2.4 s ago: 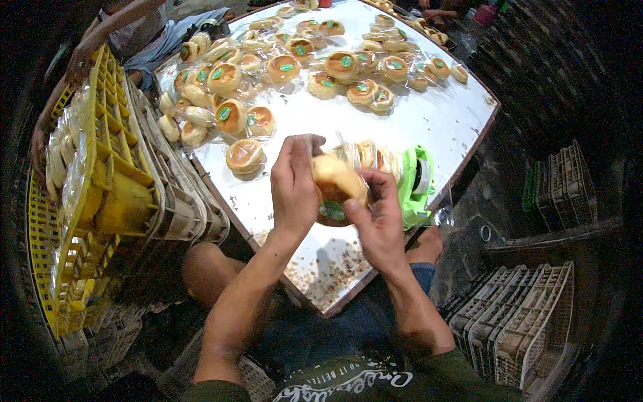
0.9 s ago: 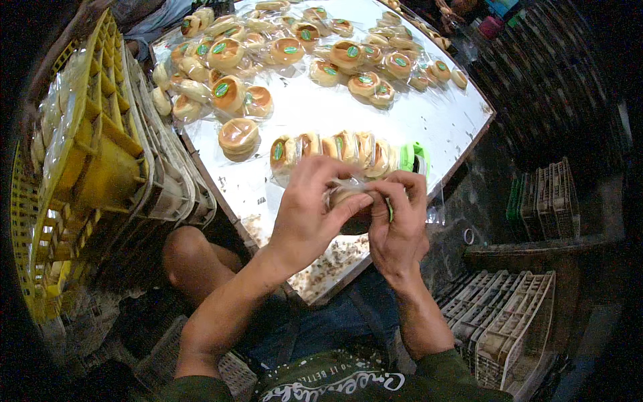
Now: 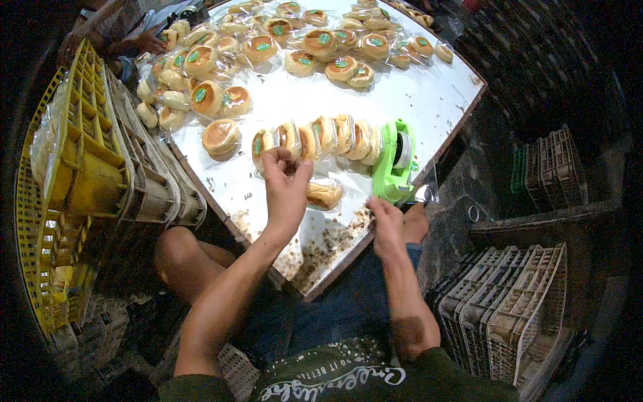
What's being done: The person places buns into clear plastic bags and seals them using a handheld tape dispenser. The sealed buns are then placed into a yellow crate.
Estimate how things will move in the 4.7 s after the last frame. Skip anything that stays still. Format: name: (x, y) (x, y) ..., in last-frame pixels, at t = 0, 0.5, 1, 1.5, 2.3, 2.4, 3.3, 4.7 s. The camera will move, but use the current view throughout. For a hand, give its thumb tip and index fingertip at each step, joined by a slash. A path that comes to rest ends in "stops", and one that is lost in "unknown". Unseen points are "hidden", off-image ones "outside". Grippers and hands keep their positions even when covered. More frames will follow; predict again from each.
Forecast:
bagged bun: (321, 193) (309, 210) hidden hidden hidden hidden hidden hidden
row of bagged buns: (298, 140) (298, 140) (300, 146) (302, 27) (46, 220) (50, 233) (48, 211) hidden
bagged bun with green label: (221, 137) (221, 137) (221, 137) hidden hidden hidden (247, 148) (328, 187)
left hand: (307, 162)/(292, 155) (300, 154)/(280, 137) (292, 170)/(279, 118) (273, 55)/outside unknown
right hand: (374, 199)/(369, 201) (317, 192)/(314, 175) (320, 165)/(315, 113) (305, 53)/outside (54, 230)/(43, 207) (56, 242)/(43, 220) (366, 222)/(369, 199) (337, 175)/(345, 152)

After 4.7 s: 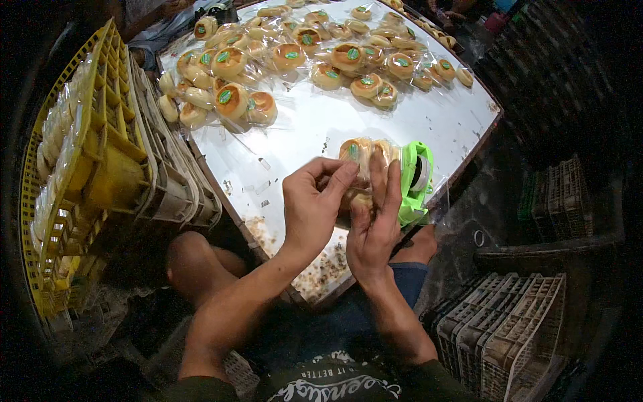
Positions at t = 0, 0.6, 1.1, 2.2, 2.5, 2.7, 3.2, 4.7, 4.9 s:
bagged bun with green label: (356, 204) (333, 226) (337, 198) (345, 214) (353, 210) (343, 208) (344, 213) (338, 152) (338, 152)
bagged bun with green label: (366, 85) (366, 85) (366, 85) (366, 85) (366, 85) (366, 85) (366, 85) (355, 170) (347, 215)
left hand: (353, 168)/(353, 171) (327, 163)/(331, 177) (338, 168)/(333, 169) (349, 175)/(334, 178) (357, 180)/(342, 176) (346, 174)/(331, 173) (348, 175)/(336, 173) (318, 144)/(325, 143) (326, 150)/(334, 155)
right hand: (365, 193)/(374, 171) (347, 174)/(372, 153) (338, 194)/(350, 162) (378, 193)/(387, 183) (416, 196)/(421, 202) (420, 208)/(417, 217) (351, 188)/(347, 176) (415, 165)/(407, 164) (421, 171)/(415, 161)

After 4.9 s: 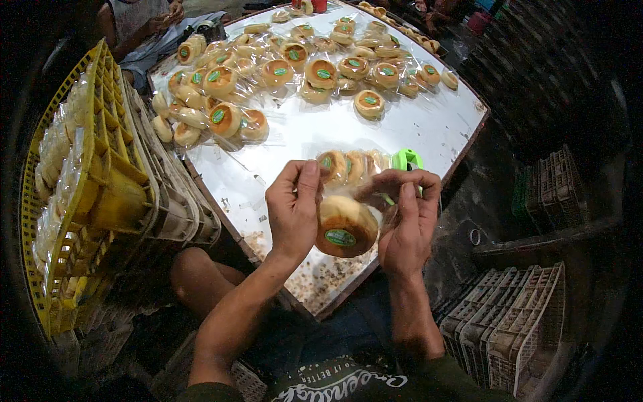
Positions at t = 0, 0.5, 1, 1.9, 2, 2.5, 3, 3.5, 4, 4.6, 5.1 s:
bagged bun with green label: (345, 227) (337, 225) (341, 235) (336, 219) (342, 219) (372, 230) (406, 273) (393, 268) (405, 281) (357, 209) (324, 169)
left hand: (322, 167)/(329, 172) (333, 190)/(335, 193) (341, 202)/(322, 159) (325, 186)/(309, 168) (331, 190)/(314, 174) (367, 203)/(354, 187) (401, 249)/(390, 236) (392, 237)/(378, 229) (405, 253)/(396, 238) (355, 189)/(351, 180) (333, 149)/(321, 156)
right hand: (411, 182)/(405, 173) (340, 213)/(352, 185) (352, 217)/(353, 200) (415, 211)/(415, 217) (402, 228)/(394, 232) (404, 242)/(397, 239) (408, 234)/(404, 237) (403, 227)/(407, 230) (408, 222)/(402, 228) (377, 201)/(379, 190) (411, 137)/(405, 138)

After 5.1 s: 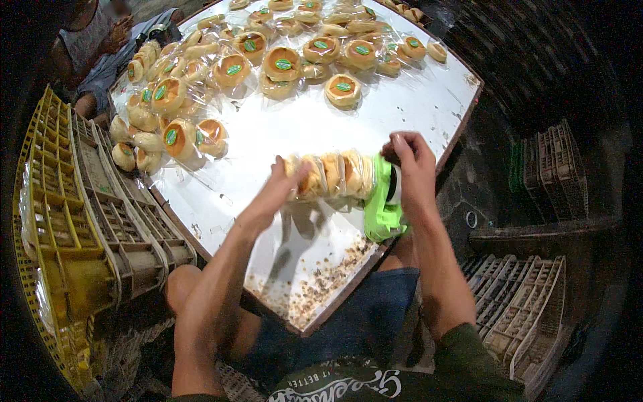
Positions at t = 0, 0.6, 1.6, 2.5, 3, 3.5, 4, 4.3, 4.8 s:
bagged bun with green label: (343, 90) (289, 167) (293, 269) (320, 267) (316, 249) (308, 242) (305, 252) (238, 176) (264, 181)
left hand: (299, 157)/(291, 161) (243, 133)/(248, 137) (274, 254)/(244, 224) (317, 245)/(286, 198) (299, 230)/(284, 232) (299, 220)/(290, 219) (293, 223)/(285, 225) (259, 183)/(245, 166) (264, 168)/(237, 158)
right hand: (393, 136)/(387, 135) (303, 155)/(324, 125) (350, 224)/(345, 215) (328, 246)/(331, 234) (363, 235)/(368, 224) (402, 222)/(398, 229) (311, 235)/(307, 219) (281, 177)/(275, 168) (278, 70)/(305, 50)

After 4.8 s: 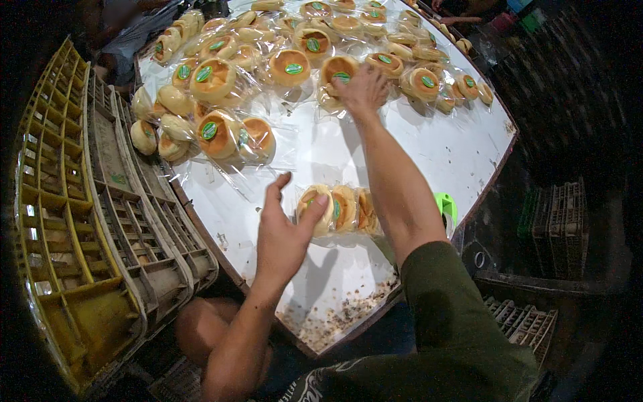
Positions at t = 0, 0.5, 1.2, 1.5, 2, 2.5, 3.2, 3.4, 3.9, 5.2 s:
bagged bun with green label: (340, 75) (356, 296) (346, 360) (360, 347) (354, 348) (361, 312) (354, 302) (357, 296) (331, 304) hidden
left hand: (325, 199)/(286, 176) (355, 265)/(347, 261) (340, 273)/(333, 265) (361, 283)/(357, 271) (364, 295)/(349, 258) (364, 294)/(354, 287) (350, 266)/(338, 268) (348, 258)/(338, 259) (322, 254)/(310, 241) (199, 106)/outside
right hand: (334, 81)/(365, 67) (377, 281)/(379, 270) (428, 301)/(425, 289) (416, 297)/(423, 277) (372, 297)/(378, 292) (376, 288)/(383, 285) (435, 258)/(429, 263) (402, 277)/(393, 278) (342, 276)/(339, 260) (317, 118)/outside

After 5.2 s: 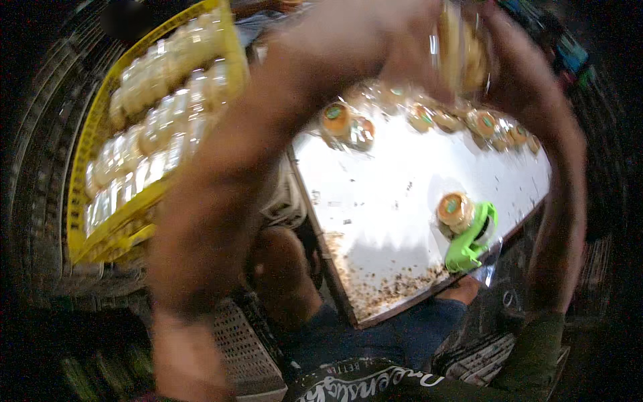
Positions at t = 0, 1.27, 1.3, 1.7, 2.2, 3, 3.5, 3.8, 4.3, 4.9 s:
row of bagged buns: (457, 50) (182, 105) (182, 105) (182, 105) hidden hidden hidden hidden hidden hidden
bagged bun with green label: (336, 119) (322, 126) (336, 126) (396, 179) (438, 246) (419, 242) (427, 249) (410, 235) (417, 238) (407, 245)
left hand: (385, 80)/(393, 16) (173, 90)/(143, 67) (194, 110)/(165, 66) (395, 190)/(404, 147) (439, 210)/(436, 207) (431, 219)/(430, 217) (430, 236)/(432, 220) (418, 222)/(408, 222) (422, 217)/(414, 209) (417, 225)/(410, 217)
right hand: (426, 100)/(421, 29) (322, 149)/(337, 117) (329, 149)/(343, 120) (418, 194)/(435, 172) (476, 229)/(471, 222) (430, 233)/(444, 212) (440, 238)/(448, 231) (434, 227)/(443, 215) (472, 242)/(470, 247) (421, 237)/(430, 225)

